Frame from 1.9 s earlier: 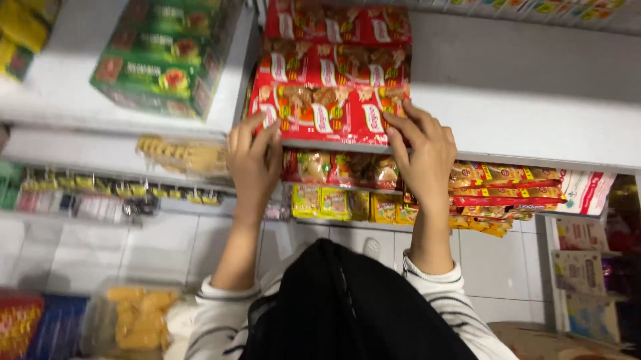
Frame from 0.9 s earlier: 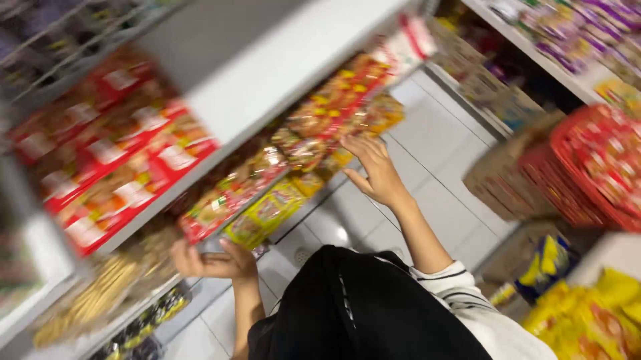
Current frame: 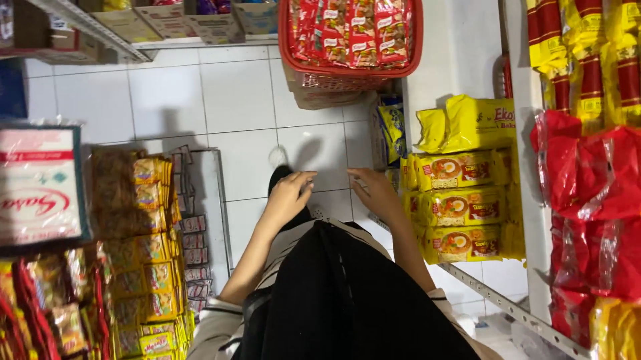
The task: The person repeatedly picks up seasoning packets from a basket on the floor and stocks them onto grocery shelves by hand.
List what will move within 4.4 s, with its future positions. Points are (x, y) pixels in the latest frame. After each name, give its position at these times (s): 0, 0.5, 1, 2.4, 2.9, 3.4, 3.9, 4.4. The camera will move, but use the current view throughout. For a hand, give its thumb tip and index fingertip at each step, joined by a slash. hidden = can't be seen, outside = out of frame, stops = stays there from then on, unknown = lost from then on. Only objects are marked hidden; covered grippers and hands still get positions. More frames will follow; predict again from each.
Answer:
red Royco seasoning packet strip: (335, 35) (335, 35) (342, 23) (238, 124) (180, 320) outside outside outside
left hand: (310, 186)/(314, 174) (331, 75)/(329, 63) (337, 50)/(321, 43) (216, 135)/(226, 110) (176, 346)/(157, 312) outside/(182, 353) outside outside
right hand: (349, 183)/(346, 170) (348, 88)/(348, 86) (341, 52)/(343, 49) (216, 106)/(192, 78) (242, 262)/(221, 262) (238, 335)/(213, 350) outside outside

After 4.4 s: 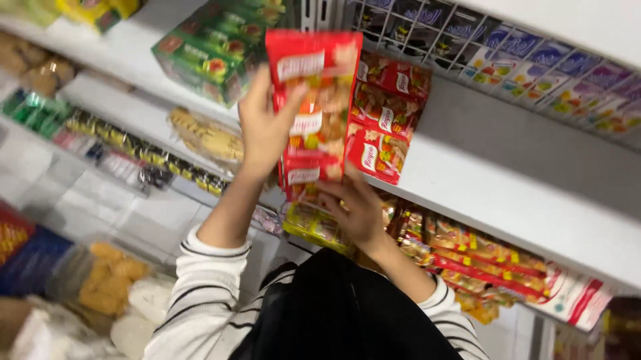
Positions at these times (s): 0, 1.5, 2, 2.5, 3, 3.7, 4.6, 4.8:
red Royco seasoning packet strip: (312, 110) (363, 156) stops
left hand: (306, 91)/(295, 69) (394, 221)/(416, 187) outside outside outside outside outside outside
right hand: (328, 199)/(326, 186) (385, 222)/(422, 200) outside outside outside outside outside outside

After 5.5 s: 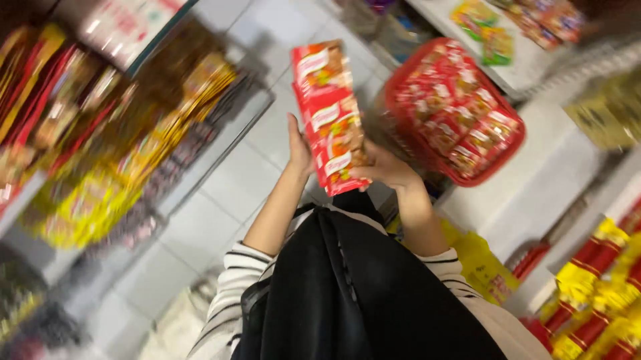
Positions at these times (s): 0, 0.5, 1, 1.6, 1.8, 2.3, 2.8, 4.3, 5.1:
red Royco seasoning packet strip: (330, 118) (201, 182) (105, 222) (21, 233) outside outside outside hidden hidden
left hand: (292, 116)/(340, 103) (149, 218)/(174, 186) (58, 257)/(78, 226) outside outside outside outside (335, 220)/(348, 201) (446, 147)/(451, 139)
right hand: (353, 171)/(342, 145) (158, 230)/(131, 205) (12, 277)/outside outside outside outside outside (344, 242)/(352, 227) (449, 155)/(468, 144)

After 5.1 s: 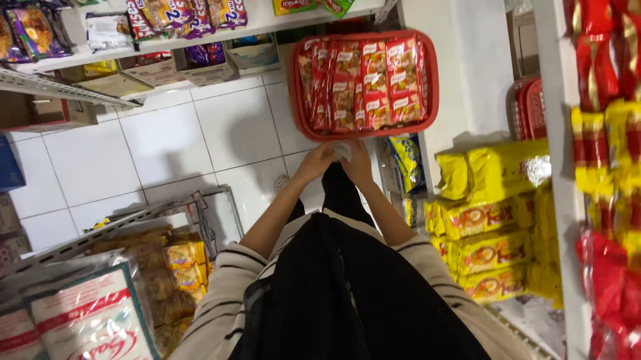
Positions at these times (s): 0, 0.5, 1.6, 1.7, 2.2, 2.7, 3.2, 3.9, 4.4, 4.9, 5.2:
red Royco seasoning packet strip: (346, 85) (334, 92) (289, 188) (273, 213) (296, 310) outside outside outside outside outside outside
left hand: (334, 154)/(331, 140) (328, 128)/(322, 121) (261, 193)/(278, 157) (253, 230)/(259, 191) outside/(275, 340) outside outside outside outside outside outside
right hand: (343, 156)/(345, 137) (333, 135)/(331, 108) (332, 240)/(309, 220) (330, 282)/(296, 257) outside outside outside outside outside outside outside

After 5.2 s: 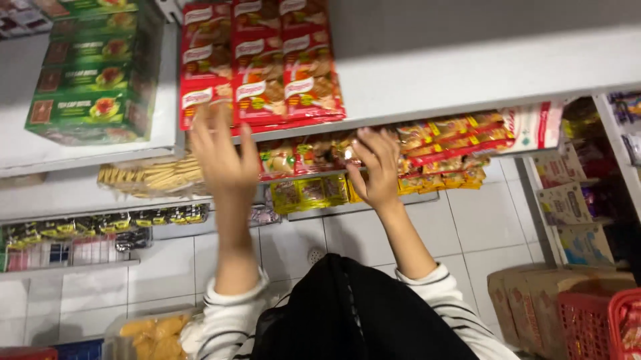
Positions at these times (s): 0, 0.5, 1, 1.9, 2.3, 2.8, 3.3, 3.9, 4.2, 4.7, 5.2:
red Royco seasoning packet strip: hidden hidden outside outside outside outside outside outside (556, 329) (436, 300) (370, 232)
left hand: (249, 133)/(231, 109) (498, 290)/(515, 279) outside outside outside outside outside (626, 325)/outside (508, 303)/(537, 287) (404, 288)/(419, 260) (364, 239)/(356, 212)
right hand: (349, 161)/(356, 141) (536, 299)/(545, 289) outside outside outside outside outside (636, 344)/outside outside/(539, 357) (452, 336)/(440, 315) (411, 226)/(400, 224)

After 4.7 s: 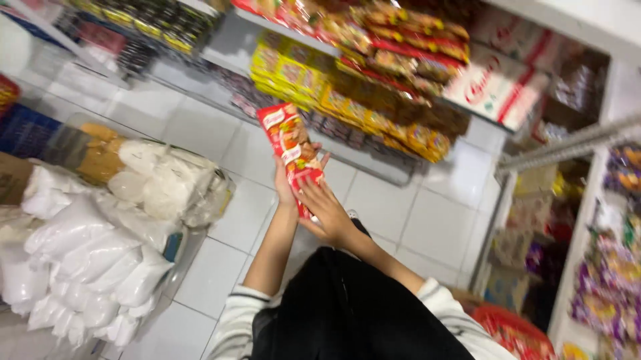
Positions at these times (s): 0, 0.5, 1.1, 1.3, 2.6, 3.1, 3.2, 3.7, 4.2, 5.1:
red Royco seasoning packet strip: (292, 158) (258, 83) outside outside outside hidden hidden hidden hidden hidden
red Royco seasoning packet strip: hidden hidden hidden hidden hidden outside outside outside outside (521, 350)
left hand: (275, 155)/(303, 137) (250, 90)/(257, 69) outside outside outside (333, 238)/(350, 237) (346, 272)/(363, 272) (415, 357)/outside (497, 350)/(506, 345) (516, 346)/(494, 341)
right hand: (307, 219)/(302, 194) (311, 111)/(303, 109) outside outside (276, 22)/(289, 1) (356, 287)/(367, 284) (360, 321)/(372, 318) outside outside outside/(524, 357)

